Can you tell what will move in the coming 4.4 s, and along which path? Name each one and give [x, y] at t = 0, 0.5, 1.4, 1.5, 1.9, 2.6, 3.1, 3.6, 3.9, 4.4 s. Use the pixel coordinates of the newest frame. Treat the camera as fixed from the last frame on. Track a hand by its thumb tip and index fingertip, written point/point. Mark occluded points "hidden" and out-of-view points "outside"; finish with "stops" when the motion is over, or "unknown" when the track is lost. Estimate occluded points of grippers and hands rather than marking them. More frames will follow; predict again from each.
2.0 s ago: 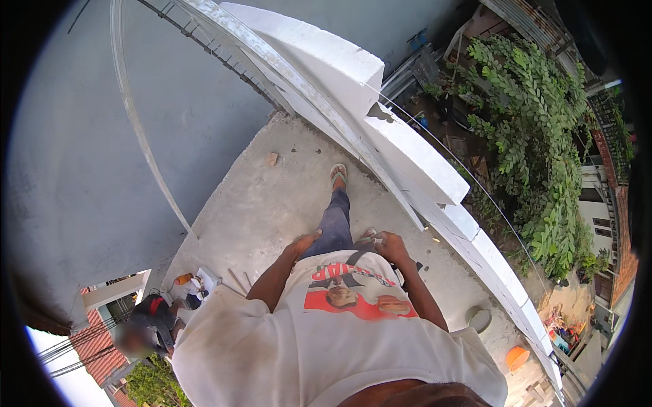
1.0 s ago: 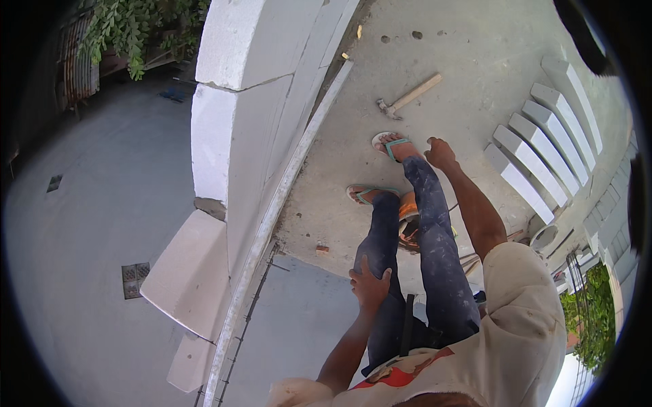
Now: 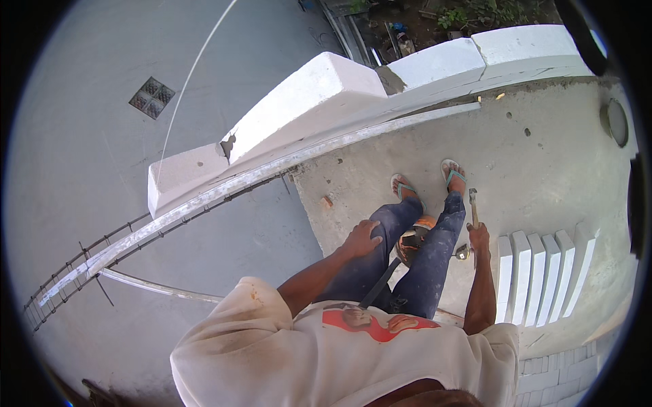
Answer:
claw hammer with wooden handle: [475, 219] [402, 235] [244, 185] [242, 178] [245, 180] [249, 180] [162, 236] [136, 178] [121, 182] [137, 195]
left hand: [380, 239]/[376, 222] [252, 220]/[242, 212] [190, 187]/[158, 167] [190, 186]/[157, 168] [189, 185]/[157, 167] [185, 188]/[158, 169] [187, 186]/[155, 169] [180, 190]/[158, 190] stops
right hand: [468, 223]/[473, 228] [419, 247]/[432, 228] [280, 181]/[267, 161] [278, 175]/[265, 156] [280, 173]/[266, 156] [283, 175]/[272, 156] [184, 251]/[188, 219] [135, 172]/[123, 171] [122, 182]/[113, 180] [139, 192]/[132, 197]

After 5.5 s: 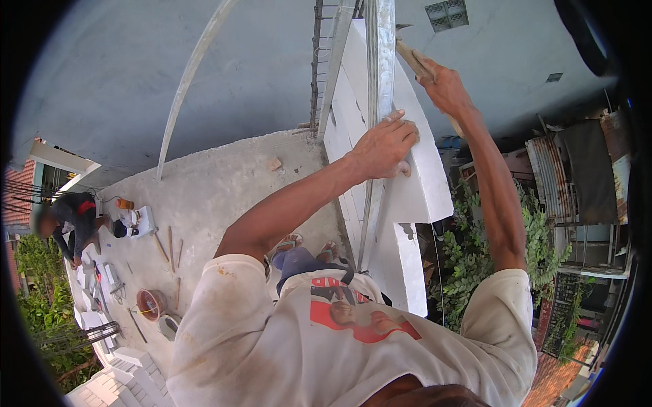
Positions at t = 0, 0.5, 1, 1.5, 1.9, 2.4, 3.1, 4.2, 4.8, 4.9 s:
claw hammer with wooden handle: [423, 73] [422, 77] [431, 63] [431, 89] [451, 112] [449, 145] [413, 259] hidden [327, 317] [326, 312]
left hand: [405, 173]/[416, 142] [340, 90]/[345, 77] [345, 50]/[365, 36] [360, 61]/[365, 35] [357, 62]/[356, 38] [350, 55]/[355, 38] [351, 54]/[359, 31] [283, 306]/[281, 308] [289, 368]/[267, 351] [288, 370]/[267, 352]
right hand: [419, 80]/[417, 53] [422, 88]/[423, 65] [421, 69]/[426, 47] [425, 89]/[426, 65] [443, 128]/[447, 98] [450, 172]/[459, 140] [406, 266]/[422, 243] [340, 365]/[341, 367] [328, 323]/[331, 320] [326, 319]/[329, 314]

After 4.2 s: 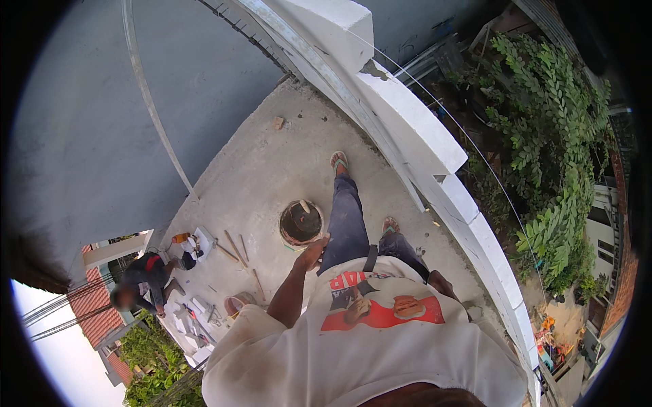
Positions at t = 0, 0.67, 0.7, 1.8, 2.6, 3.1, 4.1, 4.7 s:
claw hammer with wooden handle: hidden [395, 233] [393, 229] [365, 213] stops
orange mortar bucket with yellow-green handle: [302, 224] [302, 224] [302, 224] [302, 224] [299, 221] [316, 264] [397, 265] [350, 273]
mortar trowel with wooden handle: [305, 211] [305, 211] [305, 211] [297, 217] [324, 222] [341, 255] [415, 273] [457, 206]
left hand: [329, 233]/[334, 239] [371, 304]/[346, 294] [372, 306]/[346, 296] [361, 289]/[353, 290] [301, 239]/[304, 239] [299, 268]/[301, 276] [359, 267]/[364, 269] [315, 276]/[318, 278]
right hand: [424, 280]/[428, 282] [398, 239]/[401, 235] [394, 235]/[397, 230] [300, 204]/[296, 203] [338, 230]/[343, 223] [350, 260]/[349, 253] [419, 290]/[417, 289] [453, 230]/[461, 216]

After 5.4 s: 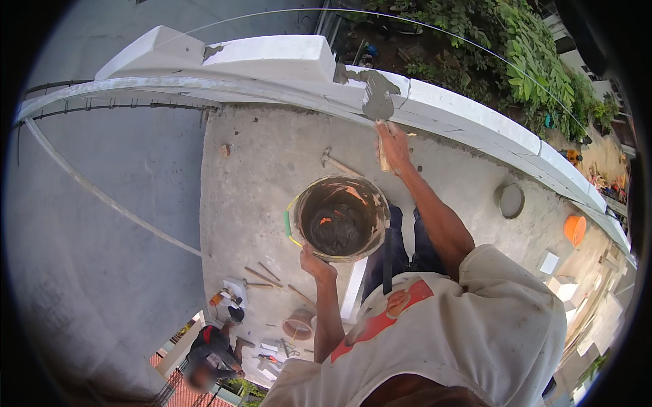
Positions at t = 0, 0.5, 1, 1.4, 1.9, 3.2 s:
orange mortar bucket with yellow-green handle: [340, 218] [337, 213] [326, 194] [319, 166] [317, 155] [356, 218]
mortar trowel with wooden handle: [379, 108] [388, 102] [353, 175] [327, 157] [347, 165] [433, 101]
left hand: [306, 244]/[311, 241] [299, 236]/[306, 237] [280, 203]/[288, 219] [251, 178]/[259, 194] [254, 173]/[259, 192] [312, 255]/[318, 247]
right hand: [378, 128]/[375, 130] [382, 119]/[390, 122] [377, 195]/[380, 183] [353, 170]/[344, 160] [360, 179]/[357, 171] [458, 128]/[453, 115]

